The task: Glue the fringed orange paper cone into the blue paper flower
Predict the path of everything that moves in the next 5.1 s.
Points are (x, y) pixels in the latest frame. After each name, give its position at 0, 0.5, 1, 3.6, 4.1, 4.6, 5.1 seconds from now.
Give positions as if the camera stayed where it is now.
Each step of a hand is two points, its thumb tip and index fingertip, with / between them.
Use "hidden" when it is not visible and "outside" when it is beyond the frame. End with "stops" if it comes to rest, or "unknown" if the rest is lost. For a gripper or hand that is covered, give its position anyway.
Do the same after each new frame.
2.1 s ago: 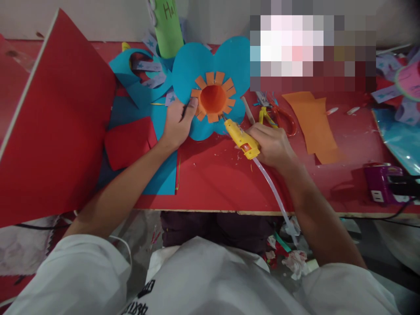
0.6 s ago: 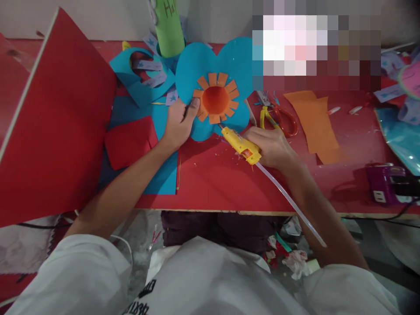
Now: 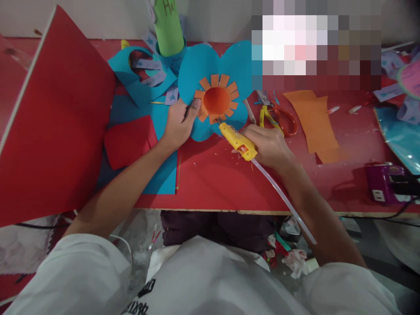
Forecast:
blue paper flower with fringed orange cone: (217, 98) (216, 97) (219, 100) (223, 107) stops
yellow hot glue gun: (238, 142) (240, 139) (232, 144) (270, 121) (263, 120) (271, 119) (271, 119)
left hand: (200, 99)/(189, 117) (200, 101)/(192, 116) (202, 108)/(185, 121) (206, 107)/(203, 117) (206, 109)/(204, 116) (207, 110)/(202, 118) (205, 107)/(201, 116)
right hand: (234, 147)/(241, 144) (233, 146)/(243, 144) (227, 149)/(231, 144) (251, 129)/(249, 135) (244, 129)/(247, 133) (253, 124)/(252, 132) unknown

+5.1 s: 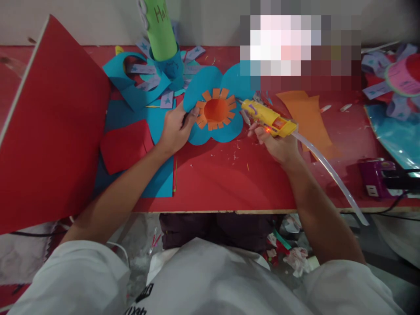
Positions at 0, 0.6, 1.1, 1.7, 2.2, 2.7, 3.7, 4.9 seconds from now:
yellow hot glue gun: (264, 120) (265, 120) (274, 118) (263, 121) (267, 118) (268, 118) (271, 117) (265, 118)

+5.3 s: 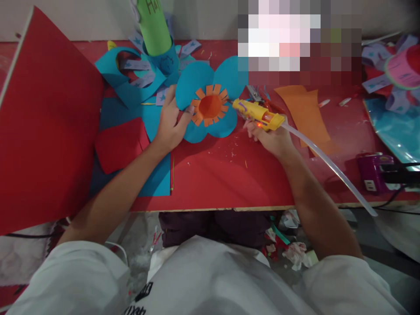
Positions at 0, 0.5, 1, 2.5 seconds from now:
left hand: (193, 109)/(200, 99) (195, 111)/(205, 91) (194, 108)/(203, 88) (196, 113)/(202, 94)

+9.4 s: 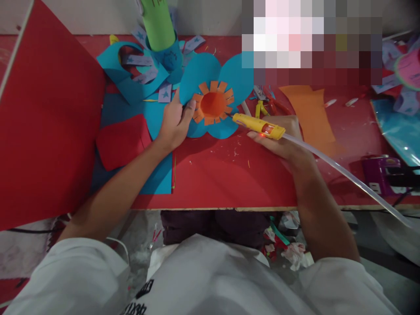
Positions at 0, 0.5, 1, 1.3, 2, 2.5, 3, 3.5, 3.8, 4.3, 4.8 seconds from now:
blue paper flower with fringed orange cone: (213, 101) (215, 102) (216, 101) (217, 100) (216, 99) (216, 100) (220, 105) (221, 108) stops
yellow hot glue gun: (259, 126) (257, 128) (241, 137) (245, 133) (248, 132) (247, 133) (245, 134) (265, 118) (266, 118) (271, 116) (265, 117)
left hand: (195, 101)/(199, 97) (197, 102)/(200, 99) (199, 104)/(204, 99) (200, 106)/(200, 108) (199, 109)/(200, 104) (198, 102)/(200, 103) (203, 108)/(203, 108) (205, 111)/(203, 113) stops
right hand: (245, 135)/(256, 140) (243, 138)/(251, 139) (230, 153)/(245, 146) (234, 148)/(251, 143) (236, 147)/(254, 143) (236, 144)/(252, 143) (234, 144)/(241, 139) (246, 128)/(252, 128) (248, 126)/(252, 129) (251, 124)/(253, 123) (246, 125)/(251, 128)

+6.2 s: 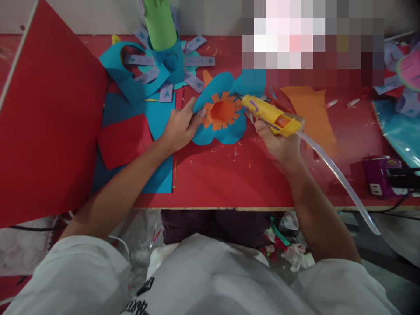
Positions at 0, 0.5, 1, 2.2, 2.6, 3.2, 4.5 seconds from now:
yellow hot glue gun: (272, 116) (274, 113) (276, 109) (272, 113) (268, 114) (267, 113) (269, 111)
left hand: (206, 112)/(202, 115) (206, 112)/(205, 113) (207, 111)/(207, 114) (207, 111)/(211, 103) (206, 111)/(210, 100) (206, 111)/(211, 101) (207, 111)/(209, 104)

